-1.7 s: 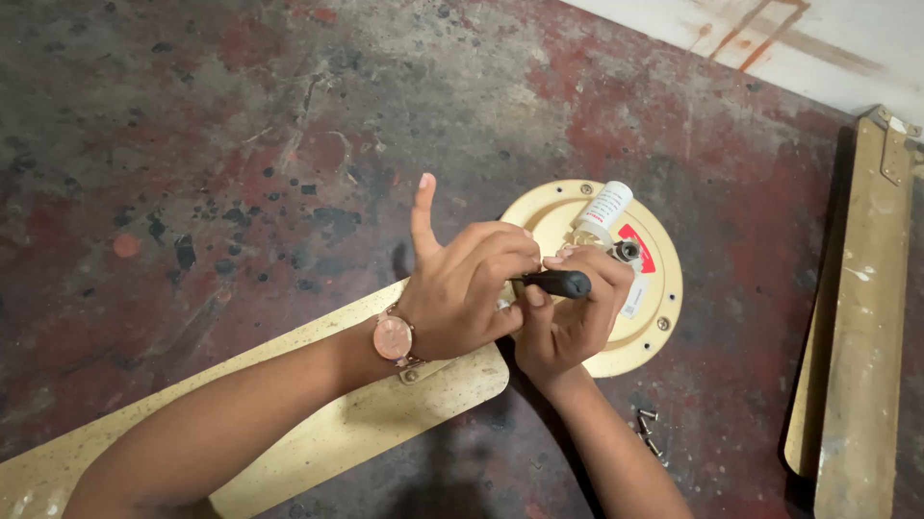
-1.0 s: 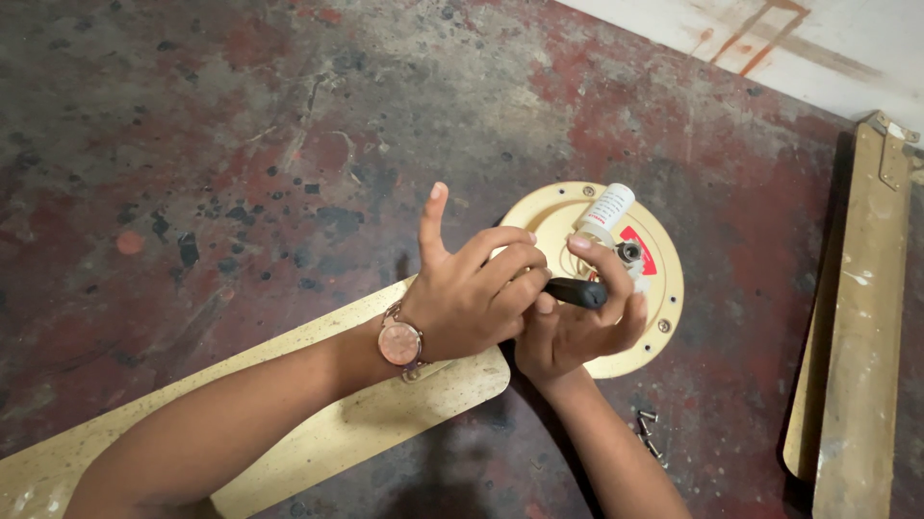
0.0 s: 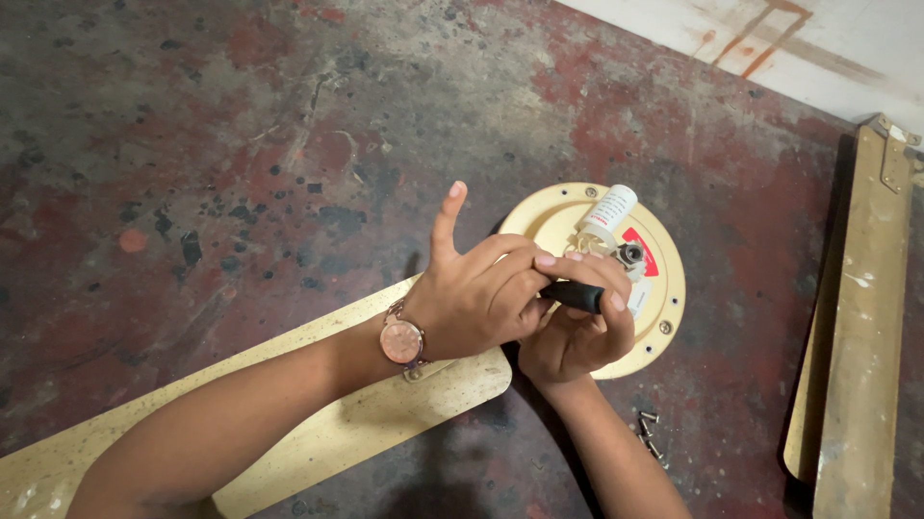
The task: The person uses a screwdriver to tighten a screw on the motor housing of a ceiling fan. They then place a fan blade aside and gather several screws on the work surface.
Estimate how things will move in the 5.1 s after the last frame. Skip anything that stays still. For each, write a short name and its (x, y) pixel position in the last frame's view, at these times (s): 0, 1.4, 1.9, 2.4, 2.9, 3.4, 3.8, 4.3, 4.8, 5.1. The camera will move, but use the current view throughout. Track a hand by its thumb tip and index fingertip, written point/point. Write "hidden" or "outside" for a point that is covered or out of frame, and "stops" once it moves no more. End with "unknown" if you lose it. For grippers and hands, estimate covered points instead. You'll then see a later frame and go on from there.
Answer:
black-handled screwdriver: (566, 294) (564, 296) (558, 287) (557, 283) (550, 285) (542, 285) (541, 290) (542, 292) (540, 294) (549, 285)
left hand: (545, 284)/(536, 276) (542, 293)/(538, 272) (537, 285)/(532, 273) (525, 282)/(534, 267) (528, 287)/(557, 252) (537, 280)/(541, 257) (540, 297)/(531, 268) (547, 293)/(521, 254) (545, 298)/(519, 267) (525, 289)/(525, 266)
right hand: (547, 290)/(608, 294) (533, 307)/(605, 312) (568, 300)/(597, 256) (553, 289)/(596, 278) (526, 283)/(588, 300) (546, 289)/(589, 276) (555, 291)/(579, 286) (546, 296)/(583, 291) (536, 304)/(580, 298) (527, 281)/(588, 293)

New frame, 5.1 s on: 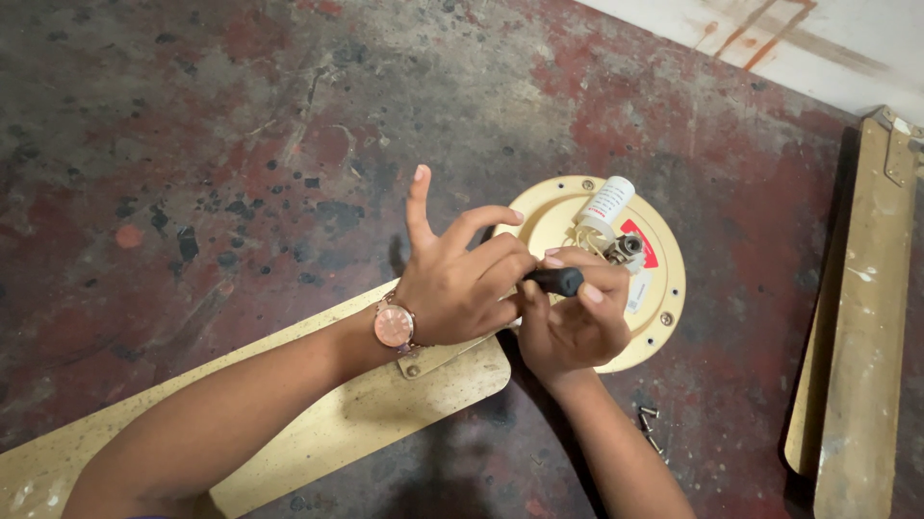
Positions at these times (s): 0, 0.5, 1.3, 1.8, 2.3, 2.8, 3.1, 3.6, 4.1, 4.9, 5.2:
left hand: (525, 284)/(525, 261) (527, 289)/(531, 269) (519, 301)/(525, 270) (548, 301)/(528, 265) (524, 284)/(530, 262) (541, 286)/(534, 263) (541, 287)/(536, 264) (536, 298)/(542, 267) (546, 306)/(532, 273) (532, 311)/(526, 271) (544, 293)/(528, 267)
right hand: (528, 276)/(589, 287) (537, 299)/(594, 287) (509, 304)/(595, 311) (509, 302)/(609, 306) (541, 283)/(564, 253) (518, 278)/(554, 271) (521, 275)/(572, 281) (527, 299)/(608, 259) (548, 307)/(597, 271) (512, 306)/(596, 285) (510, 307)/(598, 285)

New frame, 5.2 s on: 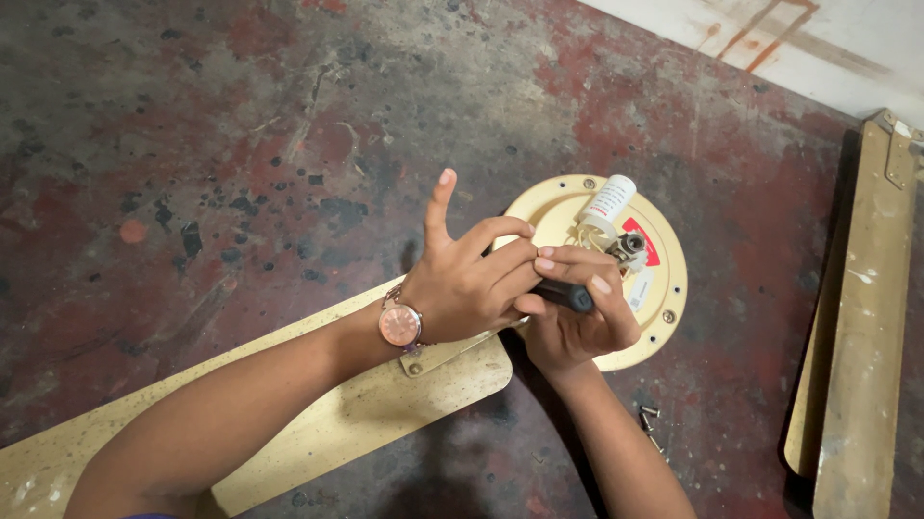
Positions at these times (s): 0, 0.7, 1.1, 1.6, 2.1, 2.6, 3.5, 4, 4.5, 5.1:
left hand: (545, 292)/(530, 267) (545, 295)/(529, 268) (546, 294)/(522, 269) (525, 288)/(539, 251) (523, 298)/(531, 261) (542, 287)/(538, 271) (538, 294)/(529, 272) (542, 291)/(546, 258) (538, 276)/(536, 266) (532, 269)/(532, 262)
right hand: (512, 306)/(600, 285) (550, 320)/(612, 287) (544, 281)/(554, 257) (521, 280)/(569, 268) (517, 280)/(578, 282) (540, 319)/(621, 294) (534, 300)/(577, 284) (521, 289)/(607, 310) (532, 285)/(612, 301) (548, 291)/(605, 279)

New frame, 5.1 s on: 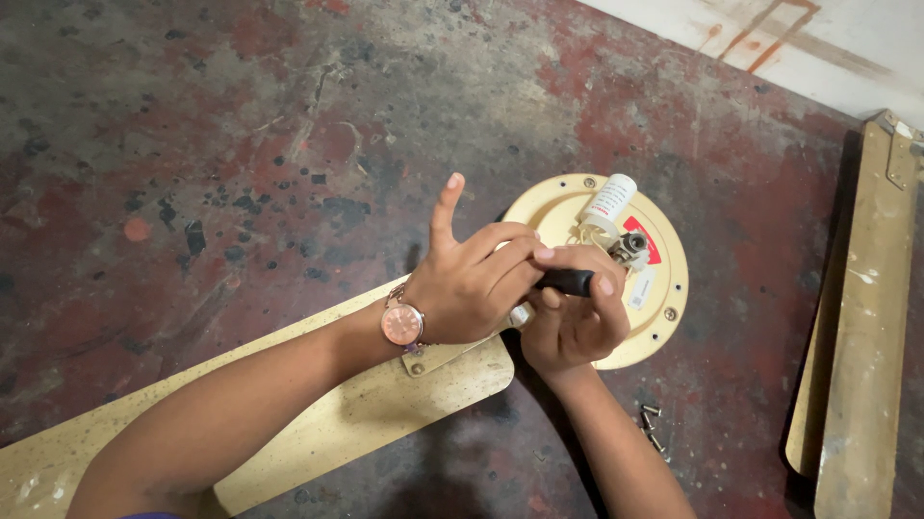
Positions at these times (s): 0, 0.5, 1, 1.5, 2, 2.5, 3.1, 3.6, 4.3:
left hand: (531, 269)/(531, 263) (535, 275)/(534, 264) (520, 255)/(533, 256) (530, 264)/(537, 253) (539, 271)/(537, 255) (538, 281)/(529, 262) (531, 267)/(531, 259) (534, 269)/(529, 262) (538, 286)/(530, 263)
right hand: (547, 292)/(603, 279) (526, 286)/(601, 295) (567, 272)/(598, 261) (537, 271)/(599, 274) (534, 270)/(602, 279) (549, 276)/(589, 264) (554, 283)/(604, 273) (572, 275)/(604, 267) (567, 282)/(595, 271)

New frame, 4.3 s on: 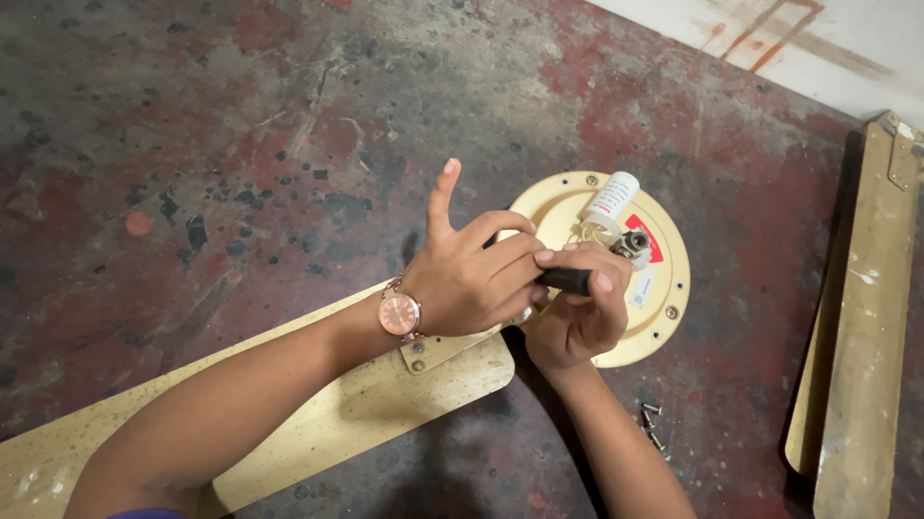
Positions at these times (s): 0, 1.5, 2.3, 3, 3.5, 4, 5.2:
left hand: (541, 286)/(533, 263) (529, 274)/(524, 266) (539, 292)/(528, 269) (525, 291)/(520, 268) (538, 284)/(523, 268) (540, 289)/(520, 267) (527, 283)/(509, 260)
right hand: (570, 282)/(599, 272) (549, 291)/(593, 281) (553, 299)/(595, 287) (530, 274)/(593, 286) (532, 278)/(595, 277) (533, 284)/(596, 276) (557, 289)/(565, 253)

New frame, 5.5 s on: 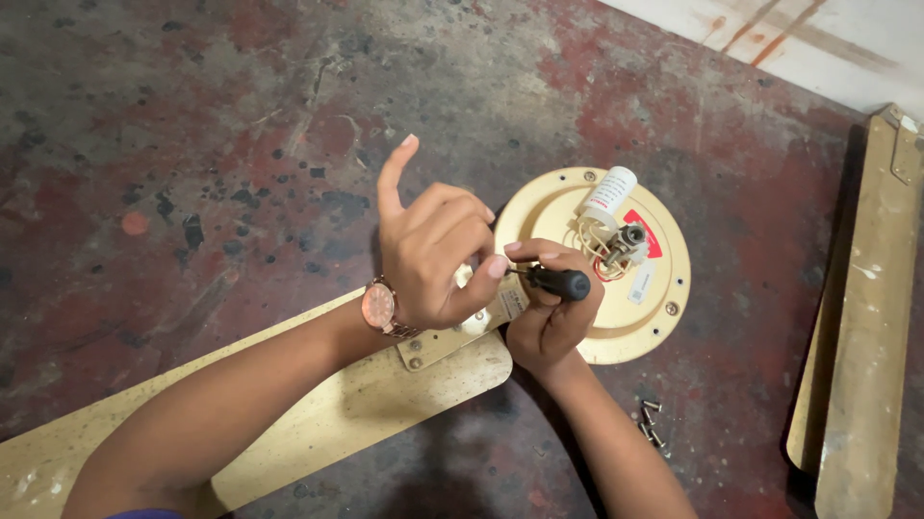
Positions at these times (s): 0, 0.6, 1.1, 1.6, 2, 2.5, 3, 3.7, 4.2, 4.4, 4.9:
black-handled screwdriver: (550, 280) hidden hidden hidden hidden (532, 277) (530, 275) (530, 268) stops
left hand: (501, 249)/(478, 253) (558, 295)/(586, 287) (564, 291)/(579, 287) (563, 294)/(590, 297) (571, 296)/(590, 302) (562, 286)/(583, 290) (567, 285)/(602, 274) (570, 283)/(603, 272) (568, 284)/(589, 275) (570, 284)/(595, 274) (568, 275)/(592, 263)
right hand: (548, 284)/(552, 261) (520, 281)/(543, 253) (524, 282)/(529, 257) (520, 274)/(529, 260) (522, 277)/(524, 269) (549, 298)/(543, 254) (550, 293)/(553, 254) (556, 296)/(576, 269) (528, 277)/(571, 269) (534, 279)/(568, 271) (526, 275)/(564, 271)

